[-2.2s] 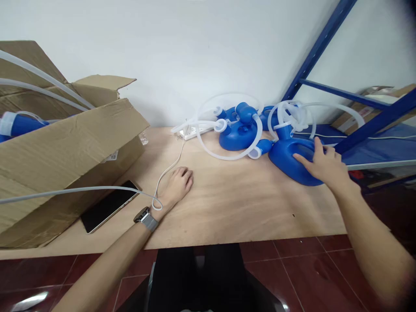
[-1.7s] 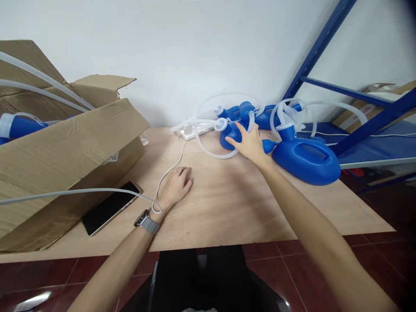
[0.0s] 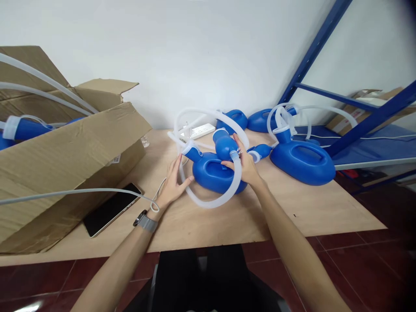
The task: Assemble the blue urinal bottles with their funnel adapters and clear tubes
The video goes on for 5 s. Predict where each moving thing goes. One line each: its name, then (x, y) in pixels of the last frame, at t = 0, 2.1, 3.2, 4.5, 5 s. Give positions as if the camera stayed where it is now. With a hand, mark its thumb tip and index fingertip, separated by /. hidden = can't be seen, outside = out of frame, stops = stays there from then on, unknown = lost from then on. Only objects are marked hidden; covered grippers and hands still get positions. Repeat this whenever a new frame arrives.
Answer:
blue urinal bottle: (216, 173) (225, 153) stops
blue funnel adapter with handle: (225, 145) (222, 168) (231, 156) (225, 166) (216, 170)
clear tube with end cap: (208, 205) (234, 216) (219, 200) (223, 198) (219, 209)
translucent lid with tab: (219, 132) (204, 171) hidden (195, 172) (199, 182)
white plastic ring: hidden hidden (224, 147) (213, 166) (192, 165)
left hand: (192, 176)/(180, 153) (209, 181)/(204, 155) (201, 174)/(200, 178) (202, 176)/(192, 183) (196, 170)/(194, 172)

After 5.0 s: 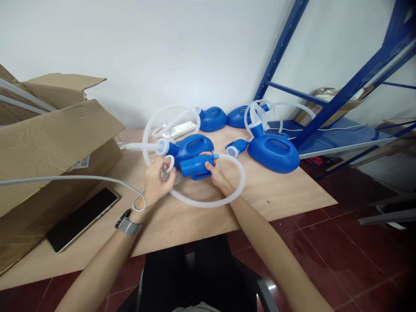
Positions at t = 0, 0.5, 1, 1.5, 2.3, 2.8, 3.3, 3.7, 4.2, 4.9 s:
blue funnel adapter with handle: (196, 166) (196, 172) (192, 183) (191, 187) (194, 184) (192, 188) (194, 173) (189, 168) (194, 175) (191, 172)
clear tube with end cap: (200, 205) (201, 204) (200, 208) (199, 209) (200, 211) (200, 212) (200, 207) (198, 209) (209, 208) (208, 208)
white plastic ring: (170, 163) (184, 186) stops
left hand: (174, 168)/(172, 170) (188, 161)/(187, 163) (208, 155)/(205, 166) (204, 156)/(200, 166) (208, 155)/(198, 165) (206, 157)/(202, 165) (206, 156)/(198, 146) (193, 177)/(186, 157) (201, 183)/(192, 172) (199, 180)/(191, 172)
right hand: (205, 161)/(203, 155) (200, 166)/(196, 157) (193, 177)/(194, 154) (191, 177)/(192, 161) (197, 172)/(191, 157) (187, 182)/(184, 165) (200, 158)/(193, 152) (211, 148)/(203, 152) (216, 140)/(219, 159) (224, 137)/(226, 151)

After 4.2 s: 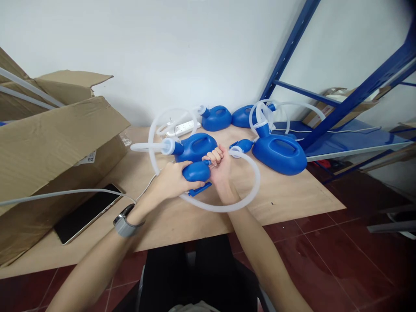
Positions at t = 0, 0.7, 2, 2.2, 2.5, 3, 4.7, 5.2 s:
blue urinal bottle: (196, 147) (196, 147) (196, 147) (196, 147) (196, 147) (193, 151) (194, 159) (192, 160)
blue funnel adapter with handle: (196, 173) (195, 170) (207, 171) (229, 173) (236, 171) (238, 174) stops
clear tube with end cap: (211, 208) (210, 207) (176, 192) (176, 192) (176, 192) (176, 191) (175, 187) (159, 187)
left hand: (204, 182)/(195, 171) (202, 179)/(194, 171) (186, 163)/(183, 160) (167, 155)/(161, 153) (174, 151)/(167, 136) (178, 156)/(171, 140) (172, 136)/(167, 123) (145, 140)/(154, 125)
right hand: (220, 139)/(222, 158) (228, 136)/(230, 151) (211, 182)/(210, 159) (230, 180)/(231, 163) (234, 171)/(233, 151) (180, 164)/(181, 142) (183, 139)/(177, 138) (174, 150)/(173, 146)

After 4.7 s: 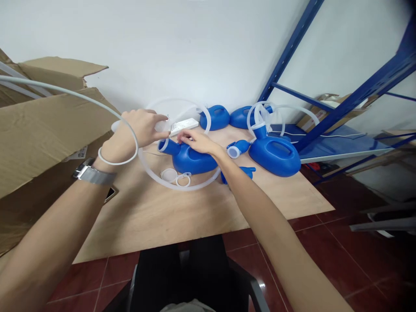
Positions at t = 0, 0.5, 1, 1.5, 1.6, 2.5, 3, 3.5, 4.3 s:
blue urinal bottle: (194, 159) (192, 159) (192, 160) (191, 159) (191, 159) (196, 158) (199, 156) (195, 156) (212, 136)
clear tube with end cap: (173, 186) (156, 186) (107, 143) (107, 143) (107, 143) (107, 143) (100, 145) (111, 140) (97, 126)
white plastic ring: (162, 144) (162, 144) (165, 140) (165, 141) (165, 140) (160, 165) (160, 174) (160, 167) (160, 167)
left hand: (171, 133)/(166, 120) (143, 137)/(152, 121) (178, 144)/(164, 147) (176, 146)/(162, 146) (174, 143)/(161, 145) (162, 166)/(159, 171) (166, 166)/(162, 166) (102, 135)/(143, 169) (87, 141)/(106, 126)
right hand: (182, 137)/(175, 136) (172, 148)/(171, 144) (172, 148)/(173, 144) (171, 156)/(174, 146) (172, 156)/(175, 147) (194, 136)/(191, 137) (220, 162)/(217, 144) (199, 150)/(202, 129) (217, 128)/(217, 117)

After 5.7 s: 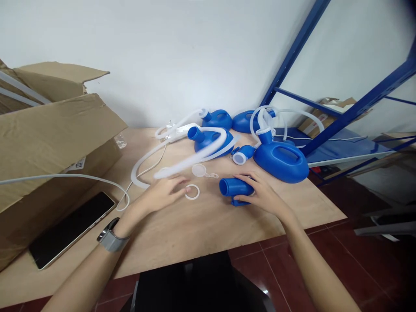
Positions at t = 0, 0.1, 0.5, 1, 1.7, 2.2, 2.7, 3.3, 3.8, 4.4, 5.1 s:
blue funnel adapter with handle: (236, 187) (227, 187) (213, 188) (214, 186) (198, 172) (196, 170) (201, 174) (204, 175) (210, 166) (206, 186) (208, 185)
white plastic ring: (192, 192) (192, 190) (196, 187) (202, 182) (183, 172) (178, 172) (183, 175) (190, 181) (197, 166) (195, 193) (197, 196)
white plastic ring: (165, 174) (165, 174) (165, 174) (165, 174) (165, 174) (165, 174) (165, 174) (165, 174) (168, 173) (178, 156) (196, 126)
left hand: (190, 185)/(190, 184) (192, 195)/(197, 185) (194, 195)/(194, 188) (201, 192)/(205, 173) (186, 179)/(185, 160) (181, 177)/(179, 162) (187, 184)/(185, 163) (190, 191)/(190, 164) (173, 180)/(173, 168) (181, 159)/(179, 156) (196, 133)/(194, 124)
right hand: (233, 197)/(230, 175) (224, 197)/(222, 174) (214, 196)/(213, 175) (211, 193)/(211, 173) (194, 181)/(194, 162) (198, 179)/(212, 147) (196, 180)/(203, 161) (201, 176)/(204, 162) (210, 164)/(223, 147) (206, 173)/(203, 168) (215, 132)/(216, 125)

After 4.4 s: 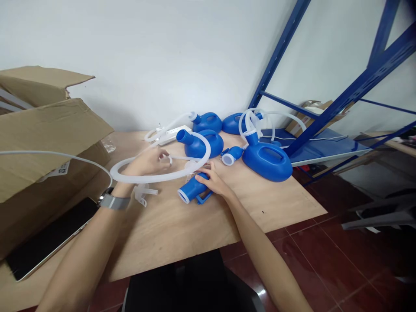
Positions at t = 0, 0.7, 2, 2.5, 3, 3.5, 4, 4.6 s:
blue urinal bottle: (203, 144) (201, 145) (198, 154) (195, 157) (195, 158) (196, 154) stops
translucent lid with tab: (191, 166) (191, 166) (191, 166) (191, 166) (191, 166) (191, 166) (178, 184) (165, 182)
white plastic ring: (166, 159) (184, 130) (177, 141) (171, 146) (171, 142) (171, 137) stops
left hand: (170, 163)/(168, 159) (184, 136)/(182, 128) (178, 147)/(179, 140) (177, 120)/(181, 142) unknown
right hand: (194, 175)/(192, 170) (203, 135)/(204, 128) (196, 144)/(198, 139) (192, 148)/(195, 142) (191, 147)/(195, 142) (193, 143)/(198, 138) (195, 142)/(198, 137) (204, 161)/(201, 155)

